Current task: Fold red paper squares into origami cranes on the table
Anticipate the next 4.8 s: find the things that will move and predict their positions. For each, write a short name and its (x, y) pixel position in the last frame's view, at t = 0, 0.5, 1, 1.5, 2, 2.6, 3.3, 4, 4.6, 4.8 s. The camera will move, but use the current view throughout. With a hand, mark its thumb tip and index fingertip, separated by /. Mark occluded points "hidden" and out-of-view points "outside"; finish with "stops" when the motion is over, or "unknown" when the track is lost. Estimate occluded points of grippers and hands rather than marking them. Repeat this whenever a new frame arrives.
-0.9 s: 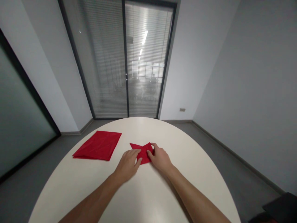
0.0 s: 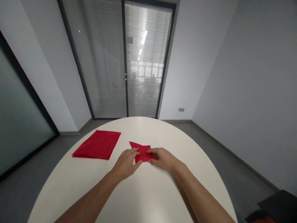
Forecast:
left hand: (141, 161)/(140, 154) (138, 157)/(140, 155) (141, 161)/(143, 155) (139, 158)/(141, 153) (138, 155)/(139, 155) (135, 153)/(136, 152) (136, 154)/(139, 153) (138, 156)/(140, 151) (142, 161)/(142, 151) (142, 161)/(142, 151)
right hand: (151, 161)/(146, 155) (146, 154)/(145, 153) (152, 155)/(144, 152) (145, 158)/(143, 155) (146, 154)/(146, 156) (147, 154)/(144, 151) (149, 153)/(146, 155) (147, 156)/(143, 156) (147, 151)/(146, 146) (147, 152)/(147, 146)

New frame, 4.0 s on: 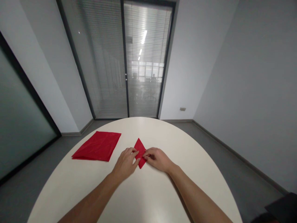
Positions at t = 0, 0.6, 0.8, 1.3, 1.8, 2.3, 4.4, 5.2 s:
left hand: (138, 158)/(140, 153) (142, 163)/(142, 153) (142, 163)/(143, 153) (142, 164)/(144, 156) (141, 164)/(144, 156) (141, 165)/(146, 156) (142, 172)/(147, 172) unknown
right hand: (147, 158)/(143, 159) (147, 153)/(147, 148) (147, 154)/(147, 148) (148, 153)/(145, 145) (150, 151)/(144, 145) (149, 153)/(144, 147) (150, 151)/(147, 150) (148, 153)/(144, 151)

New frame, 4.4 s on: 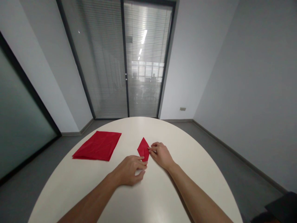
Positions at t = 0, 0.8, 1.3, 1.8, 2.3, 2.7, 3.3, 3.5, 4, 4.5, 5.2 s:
folded red origami paper: (144, 151) (144, 151) (144, 152) (145, 152) (144, 152) (144, 153) (145, 154) (145, 155) (143, 155) stops
right hand: (150, 150)/(147, 149) (149, 153)/(145, 150) (149, 154)/(145, 151) (145, 155)/(145, 148) (148, 155)/(148, 150) (151, 154)/(147, 149) (151, 152)/(149, 151) (151, 152)/(149, 151) (151, 150)/(150, 150) (149, 152)/(148, 149) (149, 152)/(149, 152)

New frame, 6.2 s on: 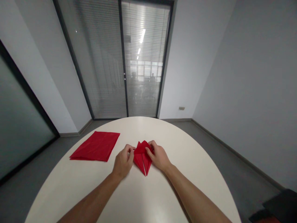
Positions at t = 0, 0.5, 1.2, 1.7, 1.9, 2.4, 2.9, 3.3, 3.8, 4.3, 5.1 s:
left hand: (133, 150)/(135, 151) (137, 153)/(138, 148) (134, 151)/(134, 151) (132, 152)/(135, 150) (133, 152)/(134, 150) (136, 152)/(136, 150) (134, 153)/(137, 153) (138, 158)/(142, 153) (137, 158)/(138, 150) stops
right hand: (148, 148)/(147, 148) (148, 147)/(148, 146) (149, 148)/(146, 150) (149, 148)/(145, 148) (146, 151)/(144, 148) (144, 152)/(143, 152) (143, 154)/(144, 155) (145, 154)/(141, 152) (143, 156)/(139, 154) (141, 157)/(137, 149) (140, 163)/(138, 150)

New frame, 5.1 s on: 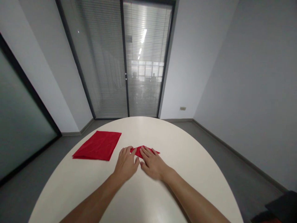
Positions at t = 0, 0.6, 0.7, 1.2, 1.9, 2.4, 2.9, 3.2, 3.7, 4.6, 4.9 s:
folded red origami paper: (141, 152) (143, 152) (143, 152) (142, 152) (143, 152) (142, 151) (141, 151) (141, 150) (142, 151) (144, 153) (145, 156)
left hand: (137, 157)/(138, 150) (139, 159)/(141, 150) (139, 158)/(141, 151) (138, 157)/(140, 153) (136, 156)/(142, 151) (140, 158)/(143, 151) (139, 158)/(141, 151) (139, 157)/(141, 152) (139, 157)/(141, 151) (141, 160)/(144, 154) (142, 163)/(145, 158)
right hand: (141, 163)/(139, 150) (143, 159)/(144, 147) (143, 159)/(144, 147) (144, 154)/(142, 154) (149, 152)/(145, 151) (150, 154)/(144, 153) (148, 156)/(143, 156) (146, 157)/(143, 156) (146, 164)/(146, 165) (151, 158)/(146, 156) (154, 159)/(144, 155)

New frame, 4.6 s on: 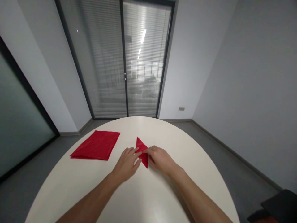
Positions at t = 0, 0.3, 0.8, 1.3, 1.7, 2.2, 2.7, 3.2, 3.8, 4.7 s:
left hand: (140, 159)/(143, 153) (140, 162)/(144, 157) (140, 167)/(144, 158) (138, 170)/(145, 155) (140, 168)/(147, 158) (140, 171)/(147, 167) (143, 173)/(144, 178) (143, 170)/(147, 173) (141, 163)/(144, 153) (136, 157)/(141, 156)

